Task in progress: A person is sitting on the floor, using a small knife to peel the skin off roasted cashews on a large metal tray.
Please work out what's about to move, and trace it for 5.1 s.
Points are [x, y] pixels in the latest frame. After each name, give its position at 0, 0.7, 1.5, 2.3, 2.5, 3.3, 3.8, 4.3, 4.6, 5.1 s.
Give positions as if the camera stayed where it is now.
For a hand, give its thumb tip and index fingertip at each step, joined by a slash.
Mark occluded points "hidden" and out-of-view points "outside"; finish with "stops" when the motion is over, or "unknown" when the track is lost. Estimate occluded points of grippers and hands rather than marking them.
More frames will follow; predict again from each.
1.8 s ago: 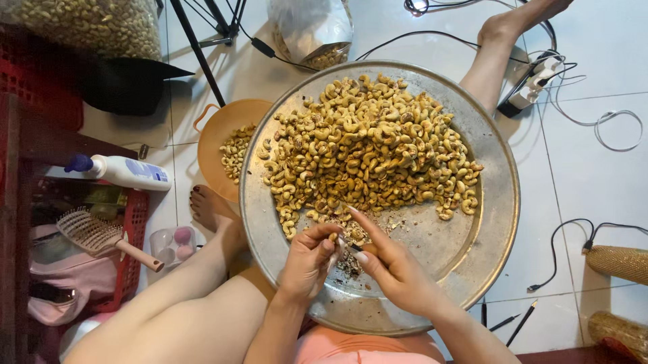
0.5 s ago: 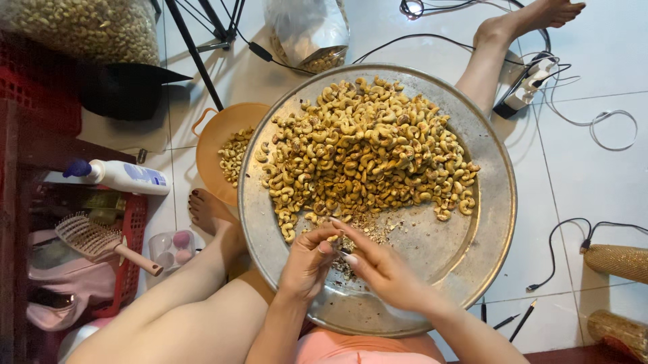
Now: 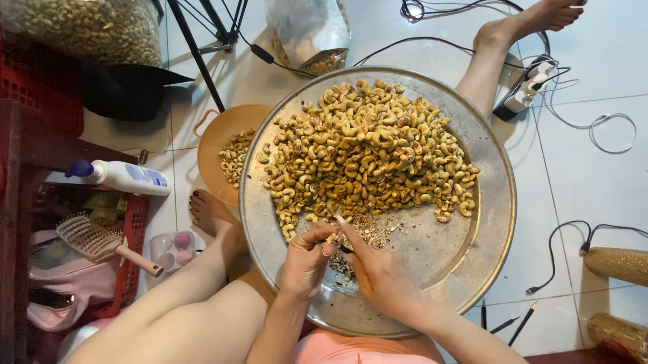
small black-handled knife: [345, 249] [366, 238] [346, 251] [347, 253] [346, 253] [372, 224] [390, 235] [375, 242] [377, 237] [363, 246]
left hand: [328, 250]/[333, 232] [328, 232]/[320, 225] [336, 253]/[334, 226] [337, 250]/[337, 226] [336, 251]/[337, 228] [307, 213]/[319, 216] [347, 217]/[344, 214] [330, 231]/[338, 218] [328, 232]/[338, 215] [328, 242]/[341, 226]
right hand: [349, 259]/[344, 223] [368, 243]/[359, 203] [349, 258]/[339, 219] [352, 258]/[337, 225] [350, 259]/[335, 230] [381, 240]/[371, 206] [388, 245]/[383, 207] [375, 250]/[364, 216] [376, 245]/[366, 211] [365, 255]/[356, 210]

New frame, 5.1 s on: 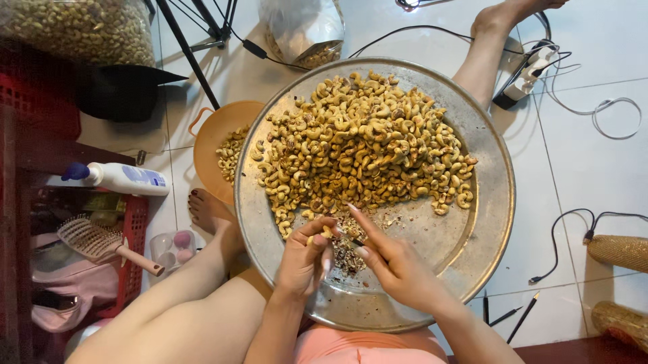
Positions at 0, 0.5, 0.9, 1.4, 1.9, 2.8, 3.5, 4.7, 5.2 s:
small black-handled knife: [356, 243] [346, 241] [349, 244] [359, 239] [389, 227] [369, 238] [352, 239] [350, 248] [353, 242]
left hand: [322, 239]/[335, 223] [327, 239]/[337, 226] [334, 240]/[341, 223] [333, 239]/[346, 223] [352, 236]/[351, 219] [324, 233]/[339, 220] [334, 245]/[348, 230] [331, 242]/[343, 228] [334, 239]/[343, 225]
right hand: [358, 252]/[349, 206] [350, 252]/[342, 216] [350, 252]/[346, 207] [357, 248]/[366, 206] [389, 234]/[395, 191] [369, 245]/[367, 202] [359, 251]/[347, 218] [352, 254]/[340, 217] [358, 250]/[351, 211]

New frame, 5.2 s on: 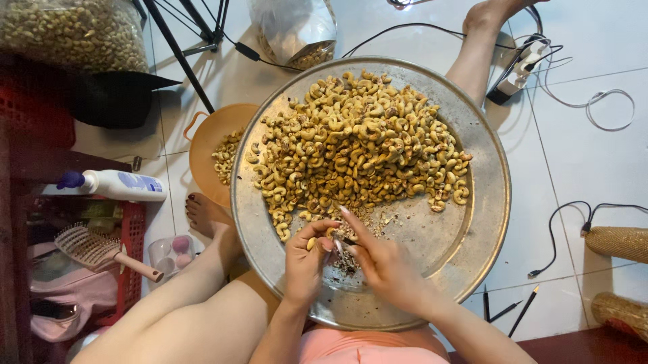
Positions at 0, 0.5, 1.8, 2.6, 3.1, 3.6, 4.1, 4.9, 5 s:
small black-handled knife: [348, 242] [344, 244] [344, 243] [340, 244] [374, 224] [367, 235] [364, 232] [370, 242] [367, 241]
roasted cashew: hidden hidden hidden hidden hidden hidden [320, 221] [325, 236] [327, 234]
left hand: [329, 240]/[338, 226] [336, 240]/[339, 227] [315, 232]/[333, 219] [323, 238]/[338, 229] [300, 206]/[311, 207] [322, 206]/[319, 203] [318, 222]/[329, 210] [315, 224]/[327, 239] [316, 232]/[329, 235]
right hand: [354, 250]/[346, 211] [352, 252]/[338, 214] [346, 249]/[339, 206] [344, 250]/[330, 211] [375, 232]/[380, 188] [367, 241]/[366, 199] [365, 241]/[362, 199] [348, 248]/[346, 216] [347, 246]/[347, 224]

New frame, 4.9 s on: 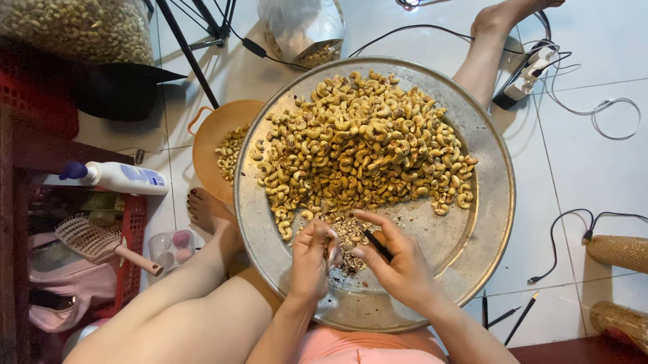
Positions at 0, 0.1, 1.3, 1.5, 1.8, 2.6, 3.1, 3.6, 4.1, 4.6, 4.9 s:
small black-handled knife: [377, 244] [373, 242] [372, 246] [374, 246] [385, 244] [363, 250] [363, 250] [350, 250] stops
roasted cashew: [330, 236] [333, 234] [348, 242] [346, 243] [333, 238] [333, 233] [337, 237] stops
left hand: [321, 223]/[332, 239] [322, 231]/[335, 234] [342, 239]/[350, 238] [337, 236]/[351, 239] [324, 233]/[341, 236] [334, 234]/[333, 230] [338, 240]/[338, 231] [344, 244]/[339, 239] [342, 241]/[340, 236] [342, 239]/[344, 232] [344, 238]/[346, 230]
right hand: [354, 248]/[353, 216] [353, 246]/[353, 224] [359, 244]/[360, 252] [359, 243]/[362, 254] [364, 244]/[366, 245] [366, 257]/[351, 222] [364, 257]/[353, 219] [353, 259]/[340, 229] [355, 257]/[343, 231] [354, 256]/[343, 234] [356, 258]/[347, 235]

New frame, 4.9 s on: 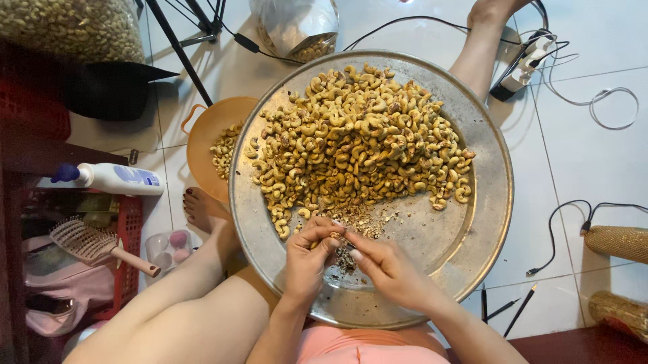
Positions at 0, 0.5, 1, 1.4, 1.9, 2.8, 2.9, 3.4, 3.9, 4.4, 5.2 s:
left hand: [341, 237]/[343, 228] [338, 238]/[341, 233] [340, 239]/[344, 230] [339, 235]/[346, 229] [334, 233]/[346, 221] [334, 234]/[340, 224] [329, 231]/[337, 222] [332, 235]/[341, 227] [330, 234]/[339, 232] [331, 230]/[343, 226] [336, 234]/[347, 238]
right hand: [354, 256]/[344, 234] [352, 257]/[341, 235] [352, 257]/[342, 233] [353, 258]/[343, 238] [357, 249]/[345, 219] [359, 245]/[347, 209] [356, 248]/[345, 211] [355, 252]/[340, 225] [348, 253]/[334, 222] [354, 246]/[341, 215] [358, 250]/[338, 226]

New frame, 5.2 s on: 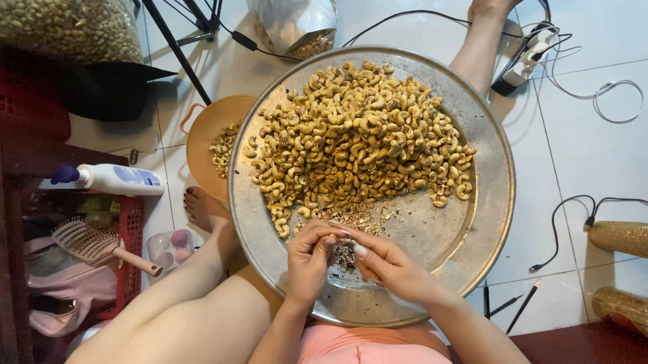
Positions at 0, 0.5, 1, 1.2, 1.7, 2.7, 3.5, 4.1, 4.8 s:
small black-handled knife: [349, 244] [347, 249] [345, 246] [347, 249] [368, 233] [341, 239] stops
roasted cashew: [331, 236] [328, 237] [326, 236] [325, 235] [321, 219] [324, 223] stops
left hand: [333, 233]/[345, 236] [327, 236]/[339, 239] [326, 236]/[339, 238] [325, 233]/[336, 239] [322, 223]/[331, 214] [325, 227]/[334, 216] [328, 232]/[336, 219] [328, 232]/[335, 219] [327, 232]/[339, 230]
right hand: [356, 249]/[335, 224] [350, 256]/[332, 225] [349, 253]/[331, 225] [349, 256]/[332, 224] [368, 238]/[358, 202] [347, 249]/[336, 213] [348, 246]/[331, 216] stops

